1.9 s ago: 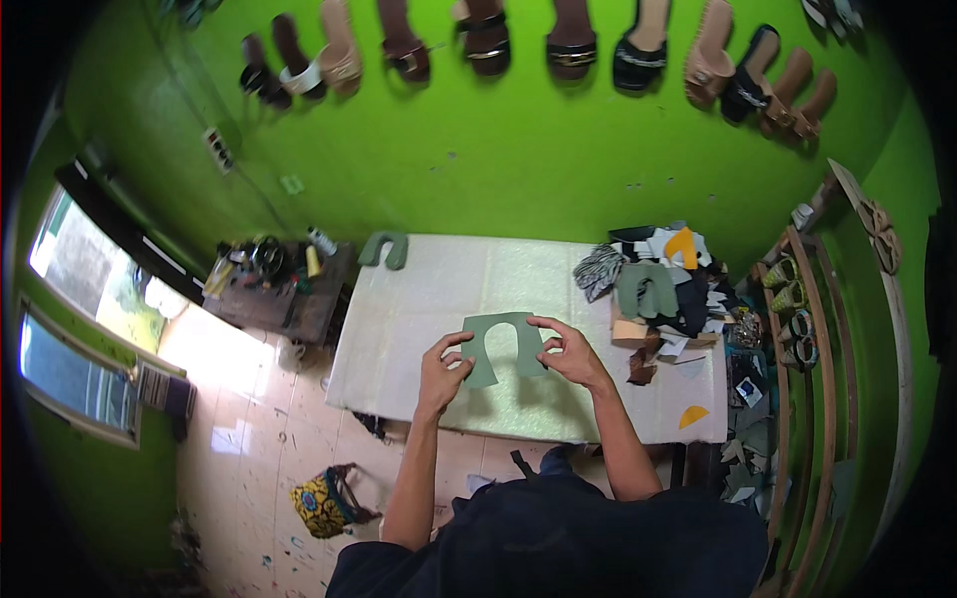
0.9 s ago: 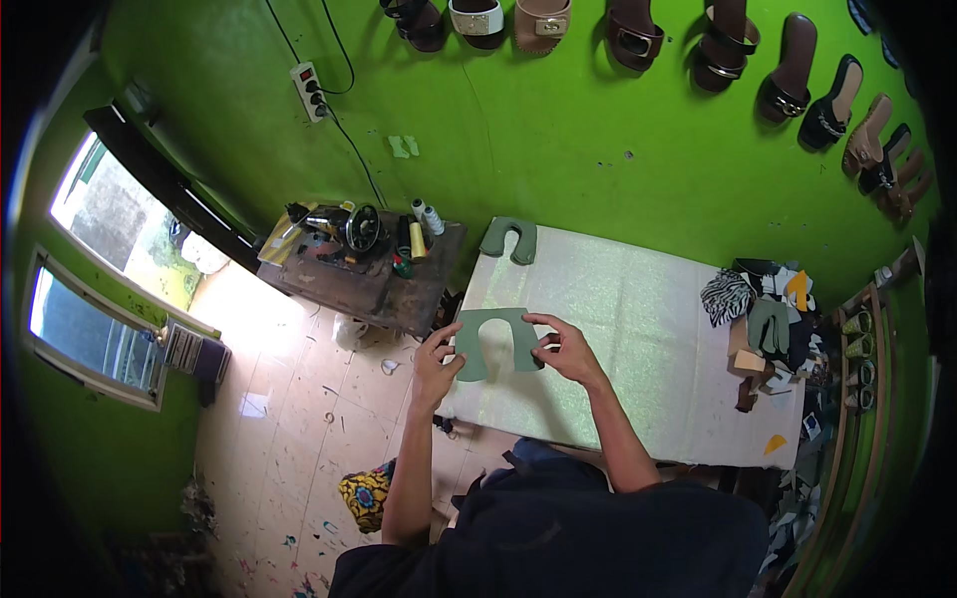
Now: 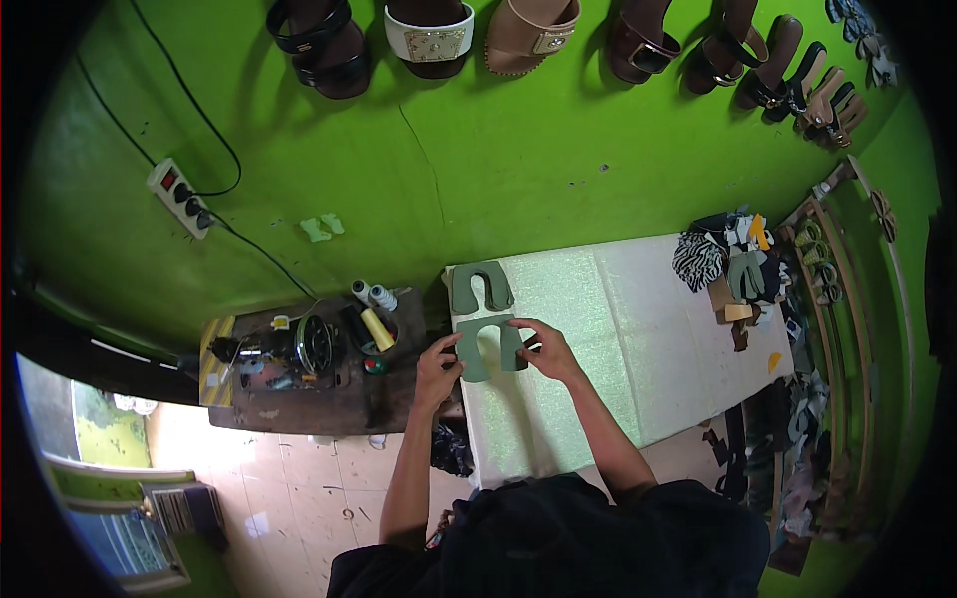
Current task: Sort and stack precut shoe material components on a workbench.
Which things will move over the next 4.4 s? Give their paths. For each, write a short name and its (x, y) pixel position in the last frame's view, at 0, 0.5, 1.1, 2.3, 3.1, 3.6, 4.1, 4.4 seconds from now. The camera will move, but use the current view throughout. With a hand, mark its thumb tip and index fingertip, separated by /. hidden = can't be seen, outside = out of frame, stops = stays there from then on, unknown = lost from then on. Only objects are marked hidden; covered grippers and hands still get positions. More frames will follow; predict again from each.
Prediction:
green U-shaped shoe upper piece: (487, 323) (482, 273) stops
left hand: (464, 366)/(460, 335) (459, 311)/(458, 282) (461, 309)/(461, 284) (488, 348)/(478, 314) (489, 354)/(476, 329) (589, 382)/(586, 353) (722, 410)/(713, 381) (747, 408)/(739, 381)
right hand: (522, 355)/(513, 322) (510, 303)/(501, 274) (509, 297)/(498, 273) (496, 339)/(497, 309) (532, 354)/(550, 324) (654, 402)/(667, 376) (756, 446)/(763, 424) (773, 442)/(778, 423)

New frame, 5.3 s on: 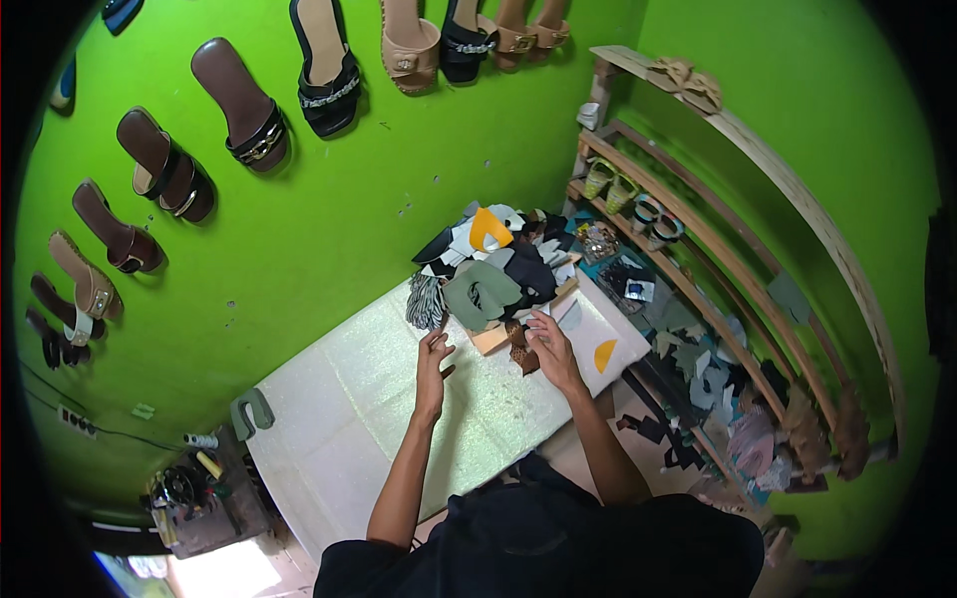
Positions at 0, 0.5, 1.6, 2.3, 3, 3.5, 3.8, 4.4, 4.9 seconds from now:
green U-shaped shoe upper piece: (476, 281) (471, 286) (473, 281) (468, 282) (475, 280) (475, 278) (471, 279) (455, 290) (405, 394)
left hand: (439, 344)/(441, 331) (454, 318)/(446, 311) (461, 307)/(455, 306) (458, 309)/(453, 308) (456, 299)/(449, 290) (456, 295)/(454, 291) (454, 292)/(453, 287) (431, 311)/(424, 309) (405, 438)/(392, 427)
right hand: (528, 335)/(533, 313) (505, 287)/(505, 275) (493, 290)/(496, 269) (487, 289)/(485, 277) (490, 275)/(492, 270) (491, 282)/(489, 265) (488, 286)/(487, 271) (485, 289)/(477, 276) (450, 386)/(429, 373)

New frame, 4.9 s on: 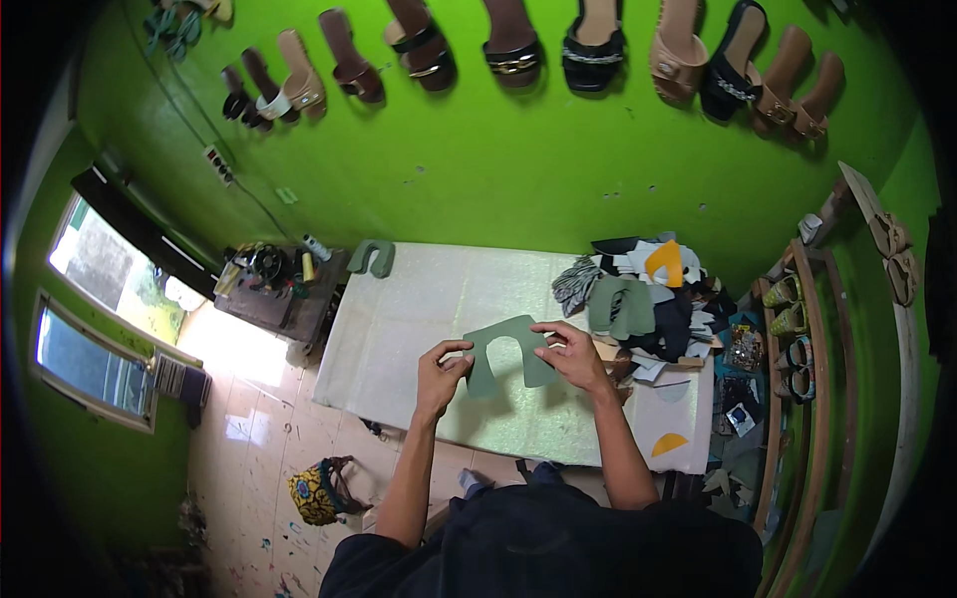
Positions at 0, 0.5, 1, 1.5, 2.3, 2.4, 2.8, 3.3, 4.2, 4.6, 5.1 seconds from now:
green U-shaped shoe upper piece: (501, 330) (363, 370) (317, 349) (317, 291) (343, 261) (349, 258) (374, 242) (387, 248) (387, 248) (384, 245) (378, 243)
left hand: (471, 362)/(469, 347) (342, 412)/(337, 387) (302, 390)/(297, 364) (301, 328)/(299, 304) (323, 291)/(330, 269) (329, 287)/(336, 265) (355, 269)/(360, 247) (368, 270)/(375, 251) (371, 279)/(378, 253) (368, 293)/(371, 272) (344, 289)/(351, 274)
right hand: (538, 354)/(532, 330) (402, 405)/(388, 372) (348, 381)/(335, 349) (338, 321)/(330, 293) (353, 291)/(352, 265) (358, 286)/(358, 261) (381, 269)/(383, 247) (398, 272)/(399, 252) (392, 281)/(395, 256) (380, 295)/(386, 277) (358, 291)/(378, 273)

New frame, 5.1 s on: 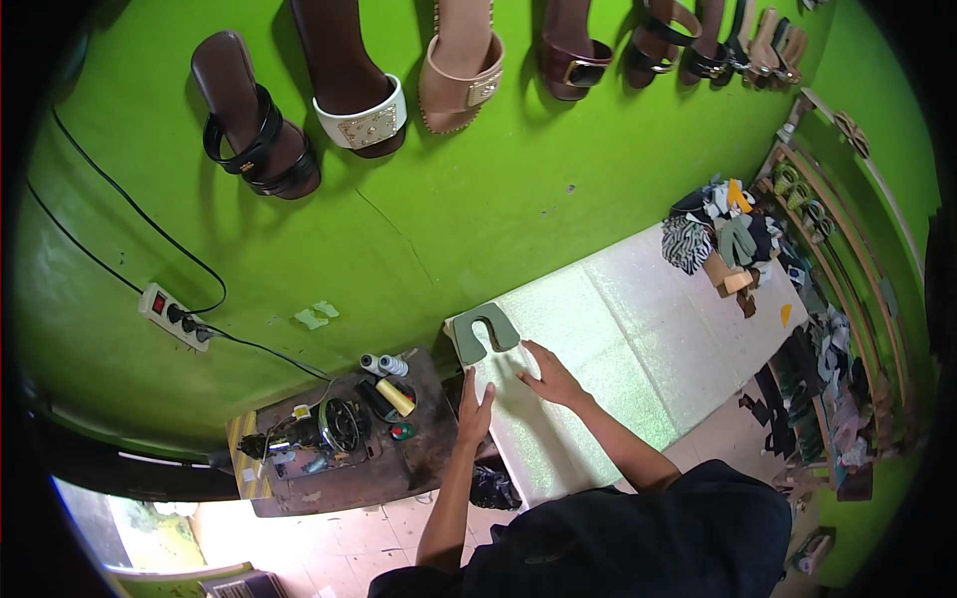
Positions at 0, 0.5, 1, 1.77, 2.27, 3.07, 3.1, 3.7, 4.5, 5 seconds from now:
green U-shaped shoe upper piece: (733, 230) (733, 230) (733, 230) (733, 230) (733, 230) (726, 232) (724, 232) (733, 229) (744, 269) (724, 348)
left hand: (493, 387)/(477, 366) (547, 393)/(547, 372) (707, 377)/(699, 360) (750, 302)/(739, 292) (742, 268)/(727, 262) (714, 243)/(702, 233) (714, 244)/(703, 232) (725, 241)/(723, 238) (733, 284)/(728, 284) (715, 401)/(703, 384)
right hand: (523, 376)/(529, 341) (627, 387)/(634, 362) (750, 389)/(752, 367) (786, 319)/(787, 304) (775, 271)/(771, 260) (738, 238)/(735, 224) (737, 239)/(735, 224) (738, 233)/(739, 226) (751, 268)/(745, 263) (746, 349)/(732, 328)

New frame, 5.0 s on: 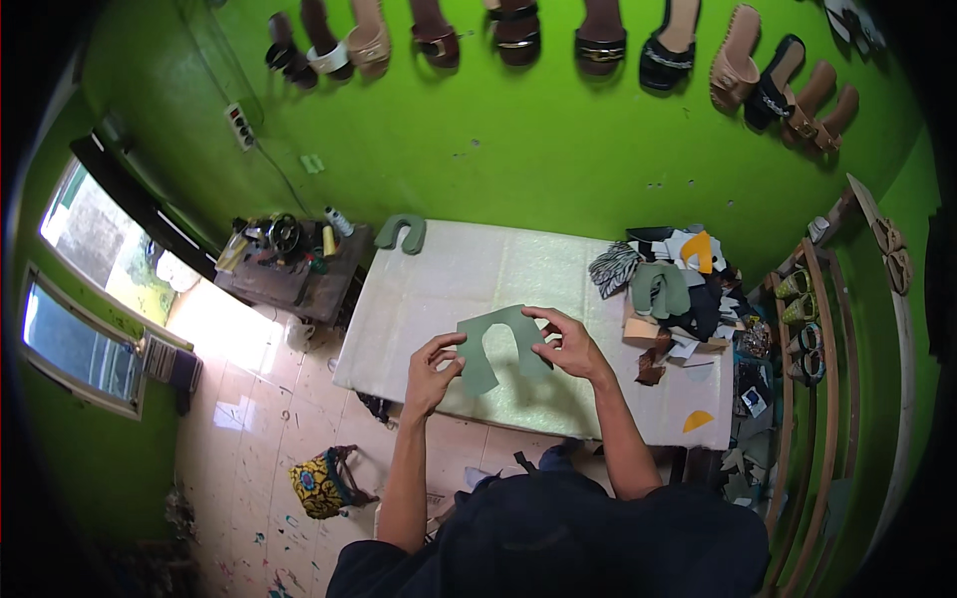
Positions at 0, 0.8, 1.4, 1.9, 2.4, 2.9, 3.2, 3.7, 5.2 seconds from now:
green U-shaped shoe upper piece: (495, 318) (351, 308) (349, 255) (362, 233) (391, 221) (413, 220) stops
left hand: (463, 364)/(461, 338) (335, 353)/(331, 326) (329, 295)/(331, 274) (339, 268)/(347, 246) (370, 252)/(378, 231) (391, 244)/(400, 226) (391, 247)/(400, 229) (392, 249)/(391, 230) (373, 266)/(380, 252)
right hand: (537, 353)/(525, 313) (391, 338)/(379, 302) (376, 285)/(371, 259) (378, 270)/(380, 241) (404, 254)/(406, 228) (423, 246)/(427, 224) (427, 252)/(430, 231) (421, 250)/(429, 232) (401, 276)/(421, 261)

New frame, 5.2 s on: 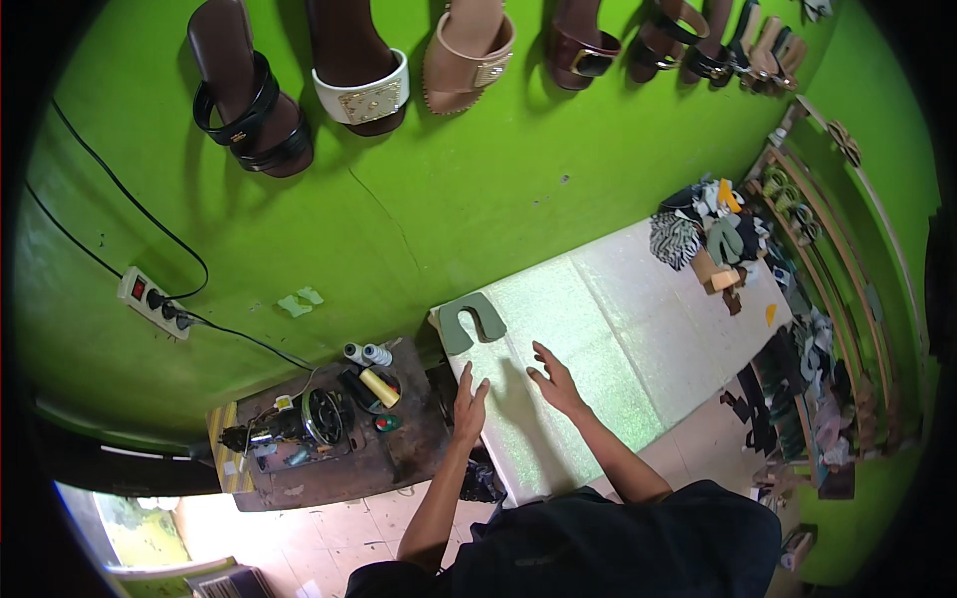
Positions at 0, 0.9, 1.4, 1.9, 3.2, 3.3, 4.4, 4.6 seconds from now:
left hand: (489, 383)/(470, 362) (695, 384)/(685, 367) (742, 348)/(731, 334) (735, 288)/(725, 281) (698, 258)/(688, 251) (701, 258)/(690, 250) (724, 245)/(723, 241) (741, 237)/(739, 234)
right hand: (531, 372)/(537, 343) (745, 399)/(747, 379) (779, 368)/(781, 352) (772, 306)/(774, 291) (719, 247)/(720, 233) (719, 248)/(722, 232) (724, 240)/(722, 221) (727, 240)/(724, 223)

